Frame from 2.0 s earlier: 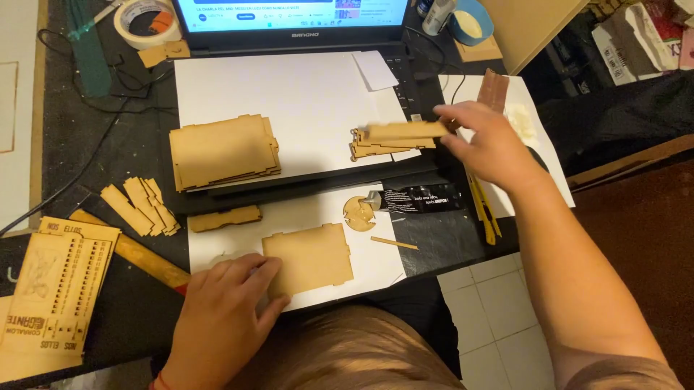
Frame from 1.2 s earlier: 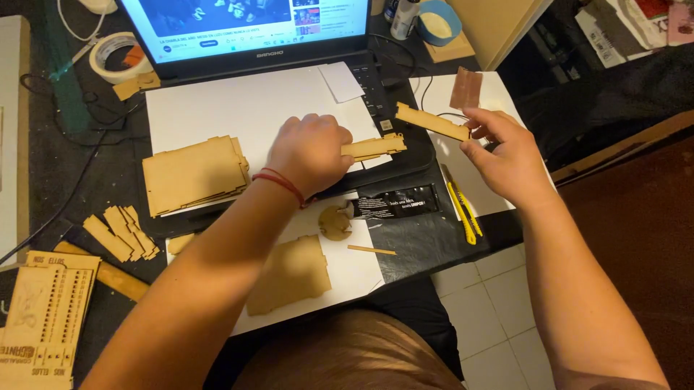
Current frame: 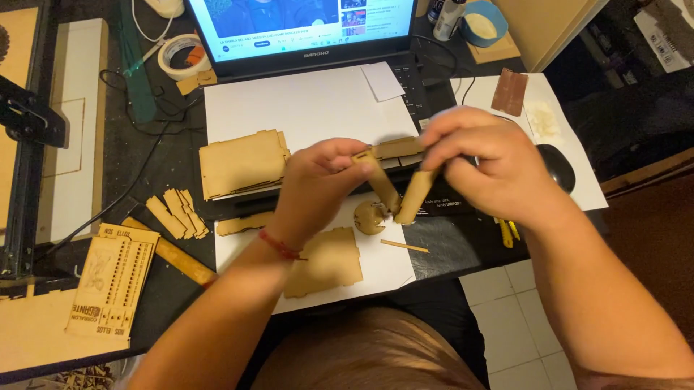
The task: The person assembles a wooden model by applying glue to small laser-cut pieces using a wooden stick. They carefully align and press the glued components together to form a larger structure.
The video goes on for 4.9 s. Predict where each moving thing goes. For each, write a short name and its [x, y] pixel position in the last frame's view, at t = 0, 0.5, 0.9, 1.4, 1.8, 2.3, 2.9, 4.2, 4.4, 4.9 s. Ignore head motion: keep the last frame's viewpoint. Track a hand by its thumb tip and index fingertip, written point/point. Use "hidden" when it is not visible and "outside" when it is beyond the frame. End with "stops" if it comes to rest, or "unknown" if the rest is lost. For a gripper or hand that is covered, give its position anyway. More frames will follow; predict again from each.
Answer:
long wooden strip with a hinge hole: [419, 190] [352, 184] [259, 162] [261, 170] [270, 172] stops
long wooden strip with a pale face: hidden hidden hidden hidden hidden [400, 150] [405, 149] [340, 247] [327, 265] [336, 309]
left hand: [370, 166]/[365, 146] [334, 162]/[334, 127] [238, 165]/[214, 156] [240, 184]/[223, 155] [229, 221]/[214, 193] [237, 239]/[228, 209] [298, 233]/[297, 207] [350, 242]/[357, 227] [322, 280]/[314, 267] [327, 332]/[331, 305]
right hand: [453, 160]/[428, 171] [345, 152]/[330, 100] [301, 171]/[286, 149] [304, 170]/[290, 148] [384, 150]/[367, 122] [428, 157]/[414, 138] [444, 155]/[429, 118] [348, 275]/[351, 207] [363, 274]/[363, 245] [366, 307]/[357, 284]

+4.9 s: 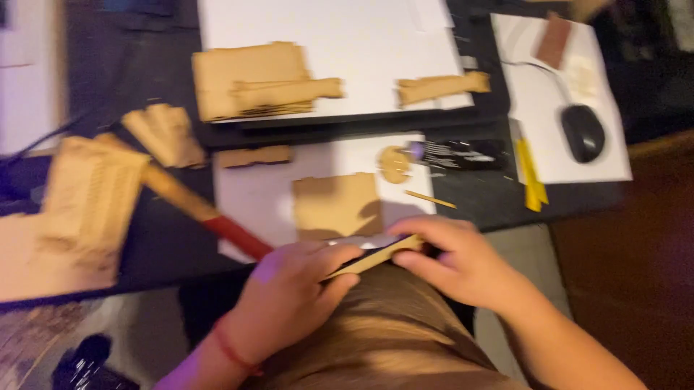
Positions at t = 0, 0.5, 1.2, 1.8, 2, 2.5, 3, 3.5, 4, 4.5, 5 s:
long wooden strip with a pale face: [371, 258] [359, 216] [402, 54] [342, 75] stops
short notched wooden piece: [147, 138] [147, 138] [150, 115] [152, 95] [283, 140] [377, 177] [398, 194] [398, 192] [399, 190] [394, 191] [401, 193]
thin wooden glue stick: [430, 199] [430, 199] [430, 199] [430, 199] [438, 200] [435, 183] [432, 183] [424, 179] [425, 180] [425, 172] [420, 162]
left hand: [355, 281]/[360, 253] [340, 220]/[348, 206] [176, 125]/[163, 126] [146, 116]/[144, 76] [284, 169]/[286, 125] [372, 184]/[378, 170] [386, 197]/[383, 202] [390, 195]/[384, 200] [391, 194]/[384, 200] [386, 198]/[385, 193] [388, 196]/[388, 196]
right hand: [399, 259]/[390, 234] [403, 217]/[402, 198] [447, 59]/[443, 57] [454, 138]/[452, 131] [442, 208]/[439, 193] [438, 187]/[439, 181] [431, 186]/[429, 178] [433, 181]/[423, 174] [440, 179]/[425, 171] [434, 178]/[431, 169] [448, 164]/[436, 178]

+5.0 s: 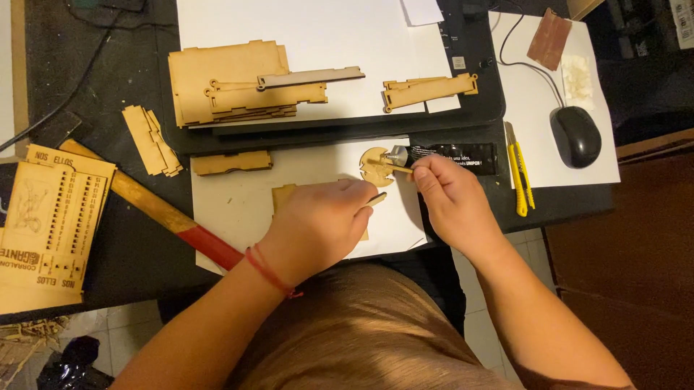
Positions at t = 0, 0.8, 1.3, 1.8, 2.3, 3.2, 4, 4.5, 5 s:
short notched wooden piece: [374, 200] [329, 201] [359, 209] [367, 227] [368, 214] [364, 230] [371, 238] [372, 242] [338, 207]
thin wooden glue stick: [395, 167] [429, 140] [431, 188] [412, 204] [425, 212] [413, 225] [408, 208] [418, 203] [414, 185]
left hand: [363, 202]/[363, 203] [318, 203]/[330, 195] [347, 204]/[362, 193] [362, 223]/[359, 242] [359, 237]/[368, 226] [351, 241]/[353, 214] [357, 248]/[357, 212] [355, 250]/[358, 222] [328, 222]/[329, 192]
right hand: [424, 168]/[412, 182] [443, 152]/[430, 153] [450, 182]/[428, 183] [439, 204]/[422, 187] [450, 209]/[433, 193] [437, 221]/[424, 205] [433, 205]/[423, 195] [438, 190]/[433, 190] [427, 203]/[429, 187]

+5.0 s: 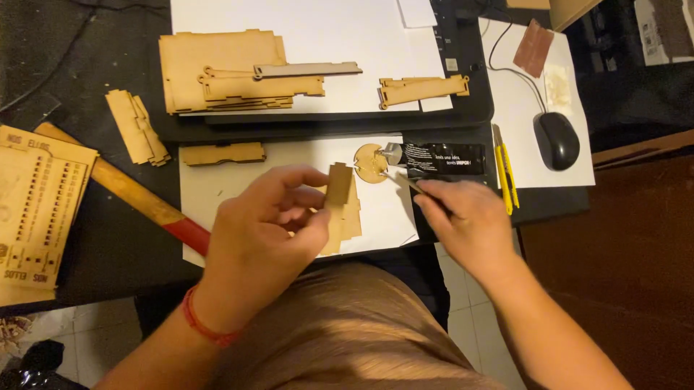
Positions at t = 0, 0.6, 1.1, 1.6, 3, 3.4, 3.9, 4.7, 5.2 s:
short notched wooden piece: [336, 200] [337, 192] [351, 160] [349, 180] [333, 204] [332, 215] [339, 228] [343, 221] [350, 217]
thin wooden glue stick: [408, 182] [391, 173] [384, 168] [405, 161] [404, 149] [393, 144] [381, 190] [382, 228] [382, 237]
left hand: [325, 216]/[327, 185] [323, 202]/[334, 173] [345, 170]/[348, 137] [343, 182]/[343, 148] [323, 208]/[325, 177] [321, 222]/[319, 186] [325, 238]/[325, 200] [329, 231]/[332, 197] [342, 225]/[342, 192]
right hand: [420, 201]/[421, 185] [395, 177]/[396, 171] [392, 179]/[390, 171] [420, 168]/[407, 170] [424, 156]/[404, 164] [415, 161]/[414, 171] [395, 192]/[401, 199] [397, 230]/[401, 230] [395, 243]/[401, 239]

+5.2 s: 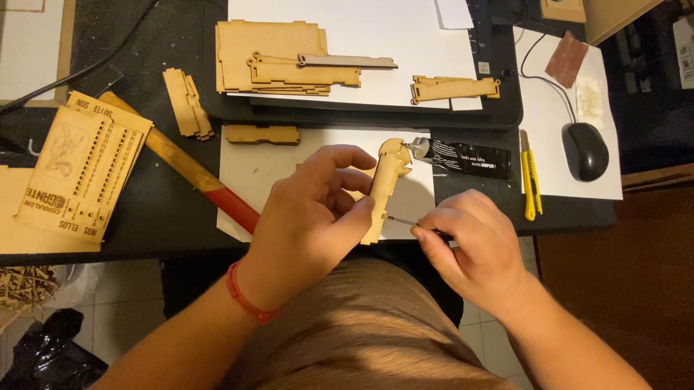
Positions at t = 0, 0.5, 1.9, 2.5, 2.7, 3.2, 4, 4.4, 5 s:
short notched wooden piece: [381, 197] [389, 201] [395, 197] [366, 176] [364, 176] [365, 180] [386, 184] [394, 191] [415, 210]
thin wooden glue stick: [408, 222] [406, 223] [407, 245] [417, 166] [415, 158] [420, 158] [426, 197] [420, 213] [437, 234]
left hand: [373, 204]/[375, 172] [381, 204]/[382, 171] [392, 200]/[386, 171] [364, 178]/[363, 167] [357, 185]/[362, 171] [351, 189]/[360, 173] [388, 182]/[383, 173] [386, 193]/[389, 181] [410, 205]/[407, 197]
right hand: [420, 229]/[425, 226] [420, 230]/[426, 227] [421, 249]/[422, 250] [430, 180]/[433, 182] [423, 170]/[426, 175] [429, 171]/[434, 175] [438, 206]/[448, 206] [433, 219]/[440, 220] [454, 246]/[458, 249]

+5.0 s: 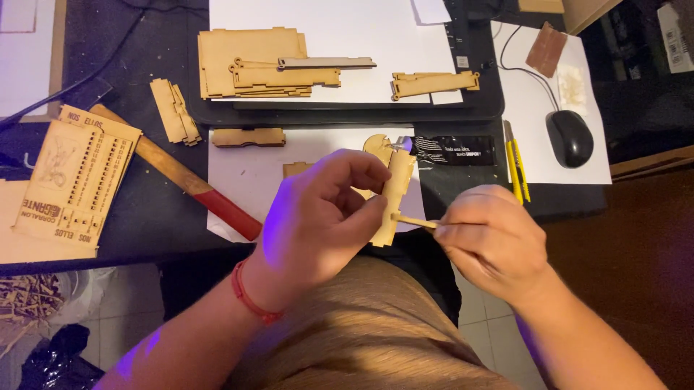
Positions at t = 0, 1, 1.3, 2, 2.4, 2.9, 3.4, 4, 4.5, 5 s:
short notched wooden piece: [394, 198] [439, 273] [444, 287] [448, 284] [450, 288] [450, 292] [456, 308] [461, 315] [462, 326] [459, 332]
thin wooden glue stick: [419, 222] [454, 314] [459, 321] [453, 325] [456, 333] [478, 338] [496, 317] [491, 315] [496, 316] [485, 331]
left hand: [388, 194]/[385, 186] [420, 277]/[433, 245] [423, 290]/[438, 265] [428, 291]/[444, 257] [431, 291]/[448, 261] [427, 298]/[445, 262] [435, 311]/[451, 276] [439, 316]/[448, 279] [446, 323]/[454, 285] [452, 330]/[452, 288]
right hand: [436, 233]/[440, 236] [470, 320]/[476, 327] [480, 332]/[485, 338] [473, 345]/[472, 346] [473, 350]/[484, 354] [498, 356]/[506, 361] [516, 330]/[521, 343] [494, 320]/[513, 330] [502, 321]/[524, 334] [494, 332]/[508, 343]

